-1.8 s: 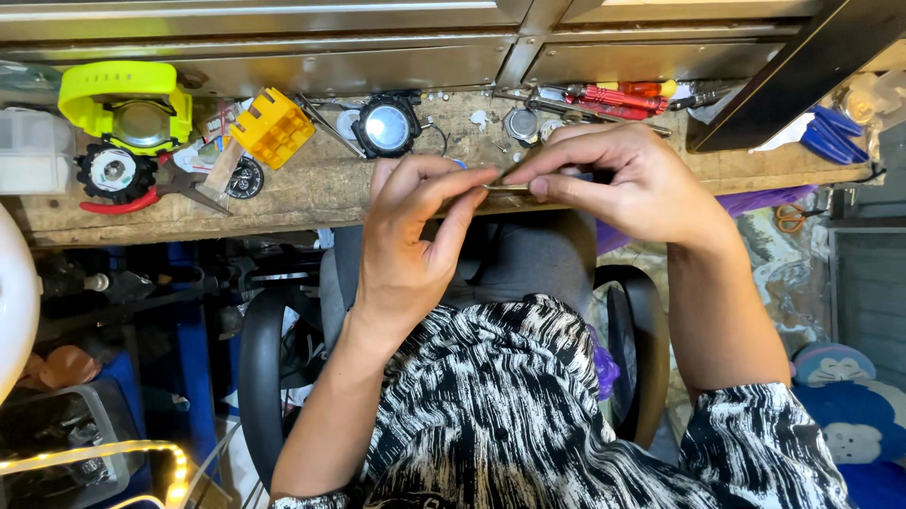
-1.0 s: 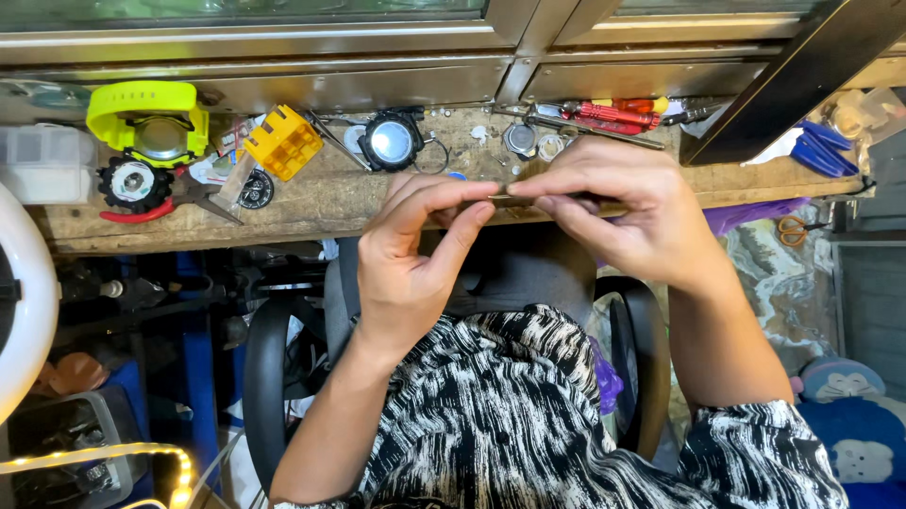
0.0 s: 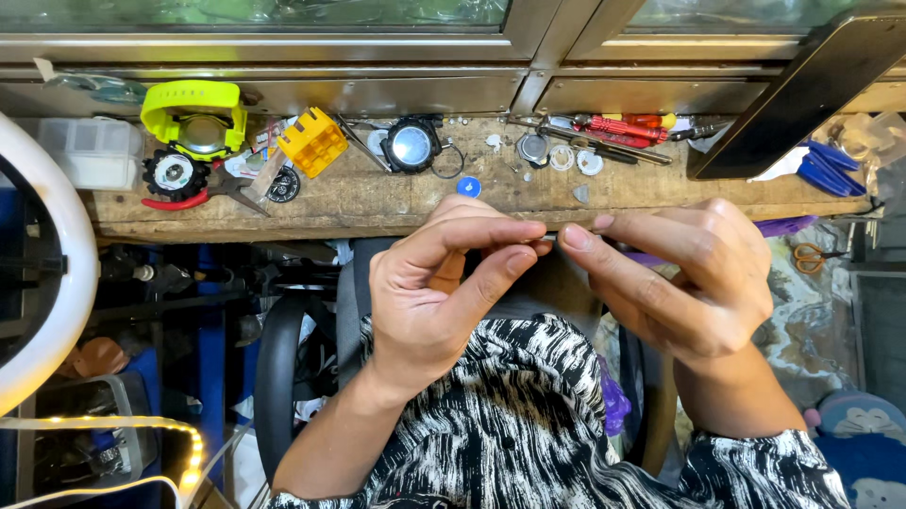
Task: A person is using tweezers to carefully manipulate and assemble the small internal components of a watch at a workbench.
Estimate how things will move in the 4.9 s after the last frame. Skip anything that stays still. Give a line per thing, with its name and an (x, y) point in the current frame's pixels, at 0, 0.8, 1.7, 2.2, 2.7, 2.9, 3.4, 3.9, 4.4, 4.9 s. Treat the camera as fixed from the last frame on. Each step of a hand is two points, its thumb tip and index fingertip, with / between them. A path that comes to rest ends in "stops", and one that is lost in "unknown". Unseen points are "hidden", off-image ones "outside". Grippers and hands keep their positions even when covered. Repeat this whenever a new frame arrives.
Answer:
metal tweezers: (595, 238) (566, 231) (585, 222) (588, 214) (567, 196) (538, 191) (525, 187) stops
left hand: (526, 256)/(530, 237) (521, 233)/(529, 221) (506, 234)/(522, 211) (519, 222)/(519, 200) (453, 197)/(459, 180) (417, 200)/(421, 185) (463, 199)/(445, 176) (462, 196)/(457, 183) stops
right hand: (586, 249)/(571, 239) (608, 231)/(577, 222) (594, 228)/(557, 211) (590, 214)/(554, 198) (555, 202)/(534, 183) (549, 195)/(509, 183) (521, 196)/(494, 180) (513, 190)/(488, 180) stops

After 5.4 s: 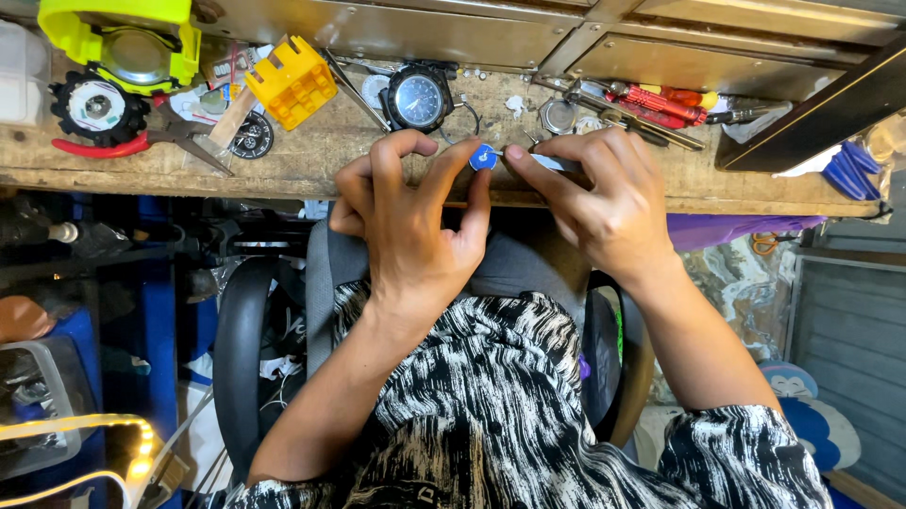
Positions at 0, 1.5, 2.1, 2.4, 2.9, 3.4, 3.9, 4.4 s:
metal tweezers: (549, 163) (543, 167) (542, 168) (540, 168) (533, 167) (533, 166) (565, 160) (578, 160)
right hand: (537, 168)/(511, 152) (531, 185)/(508, 162) (531, 185)/(508, 162) (529, 185)/(506, 162) (531, 189)/(502, 159) (538, 180)/(504, 159) (563, 168)/(553, 140) (587, 172)/(576, 152)

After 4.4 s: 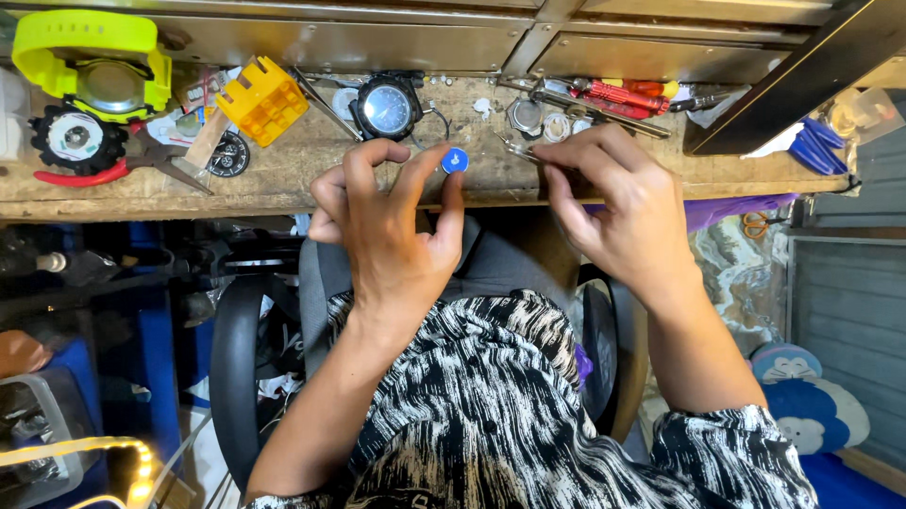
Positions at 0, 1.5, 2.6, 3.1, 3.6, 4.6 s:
metal tweezers: (541, 158) (527, 163) (543, 166) (562, 167) (525, 198) (542, 202)
left hand: (452, 170)/(448, 156) (444, 175)/(443, 156) (491, 158)/(491, 155) (478, 139)/(493, 131) (487, 175)/(499, 153) (495, 181)/(512, 157)
right hand: (550, 169)/(538, 151) (532, 170)/(518, 156) (552, 170)/(535, 155) (561, 176)/(558, 151) (529, 212)/(535, 183) (535, 200)/(539, 184)

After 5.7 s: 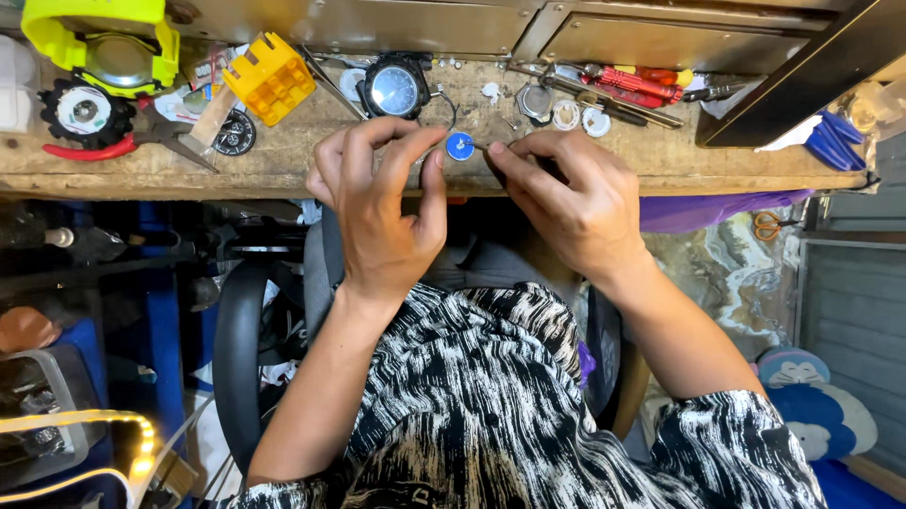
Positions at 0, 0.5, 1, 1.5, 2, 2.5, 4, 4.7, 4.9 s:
left hand: (433, 152)/(445, 135) (437, 151)/(449, 137) (436, 152)/(448, 137) (432, 151)/(447, 134) (434, 152)/(449, 138) (434, 152)/(452, 139) (457, 166)/(464, 154) stops

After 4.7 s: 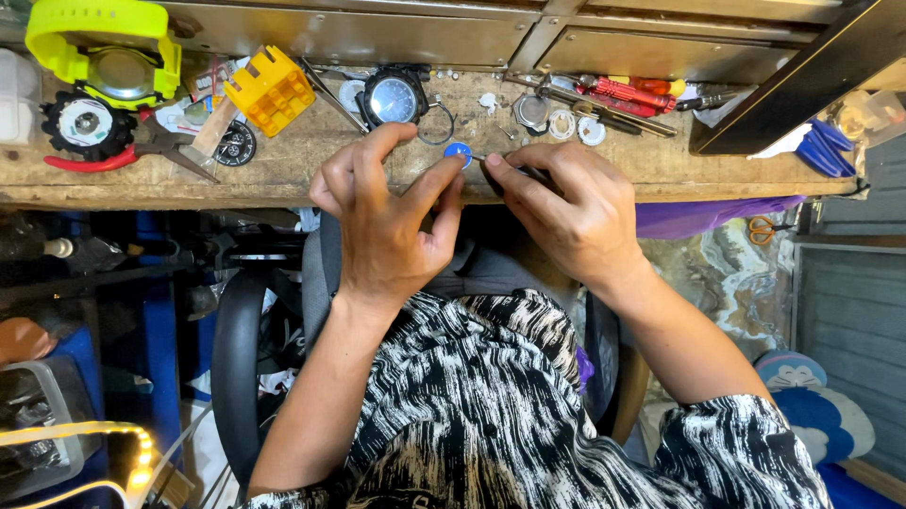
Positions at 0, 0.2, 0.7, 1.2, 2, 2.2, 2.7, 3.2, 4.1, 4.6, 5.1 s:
left hand: (454, 175)/(457, 169) (454, 175)/(458, 163) (454, 175)/(454, 147) (456, 174)/(453, 145) (455, 173)/(454, 148) (453, 173)/(455, 149) (456, 173)/(455, 148) (454, 176)/(458, 154) (455, 172)/(451, 147) (449, 169)/(451, 161) (439, 167)/(445, 151)

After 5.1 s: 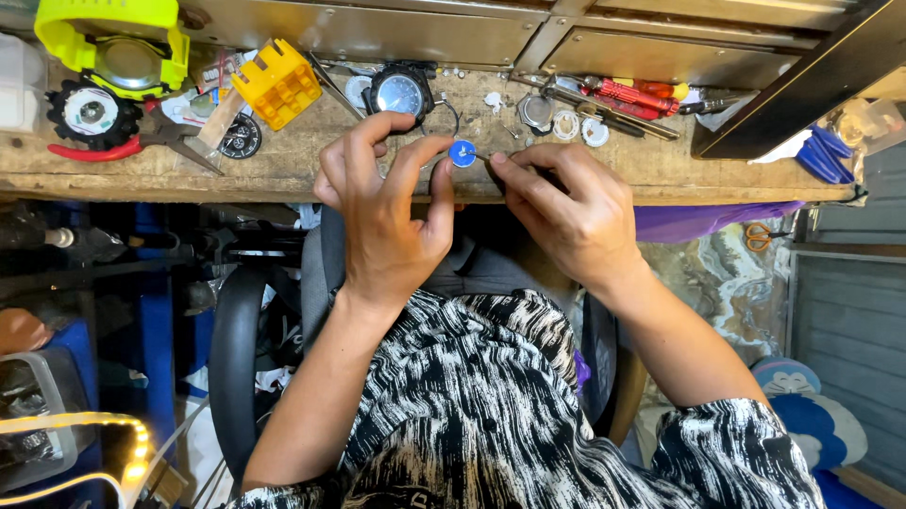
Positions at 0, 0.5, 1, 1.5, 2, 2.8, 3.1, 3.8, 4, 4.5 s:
left hand: (444, 164)/(450, 148) (445, 166)/(451, 147) (443, 166)/(453, 150) (443, 166)/(455, 151) (453, 173)/(465, 160) (457, 170)/(461, 146) (465, 172)/(455, 138) (463, 173)/(459, 140) stops

